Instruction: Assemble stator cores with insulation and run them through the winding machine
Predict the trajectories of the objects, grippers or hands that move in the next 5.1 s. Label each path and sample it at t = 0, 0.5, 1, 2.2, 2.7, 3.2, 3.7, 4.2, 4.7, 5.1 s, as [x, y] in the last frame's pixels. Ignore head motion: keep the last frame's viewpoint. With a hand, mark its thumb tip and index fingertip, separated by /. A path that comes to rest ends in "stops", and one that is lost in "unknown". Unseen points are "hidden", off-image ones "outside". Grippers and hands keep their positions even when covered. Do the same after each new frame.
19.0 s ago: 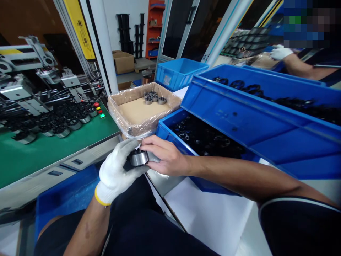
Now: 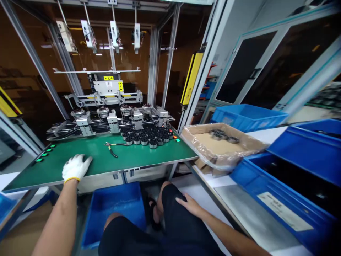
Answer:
wire cutters with yellow-black handles: [111, 147] [111, 147] [111, 147] [111, 147] [108, 151] [85, 97] [91, 107] [90, 107] [85, 102] [85, 105]
right hand: [176, 199]/[177, 195] [160, 218]/[158, 207] [148, 206]/[147, 201] [119, 164]/[114, 152] [110, 159]/[110, 156] [84, 99]/[83, 102] [86, 103]/[93, 104] [85, 107]/[92, 108] [81, 102]/[85, 105] [81, 106]/[86, 109]

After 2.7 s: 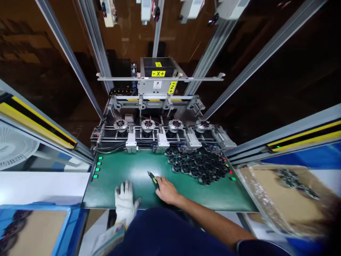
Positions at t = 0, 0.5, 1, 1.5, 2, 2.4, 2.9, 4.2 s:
wire cutters with yellow-black handles: [155, 181] [135, 126] [130, 116] [130, 118] [126, 113] [125, 118] [124, 118] [159, 118]
right hand: [158, 191]/[154, 181] [135, 131]/[132, 130] [124, 110]/[132, 112] [124, 118]/[132, 118] [122, 116]/[125, 117] [122, 121]/[127, 123] [124, 120]/[124, 123] [156, 118]/[163, 122]

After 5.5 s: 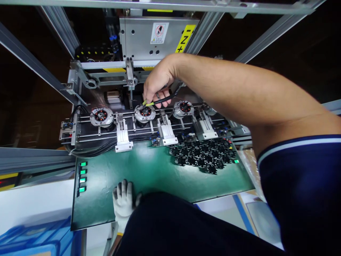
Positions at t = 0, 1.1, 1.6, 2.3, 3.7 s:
wire cutters with yellow-black handles: [150, 104] [148, 104] [201, 92] [199, 96] [196, 99]
right hand: [145, 106]/[154, 108] [146, 110]/[151, 110] [202, 92]/[201, 98] [195, 96]/[200, 101] [193, 98]/[203, 102]

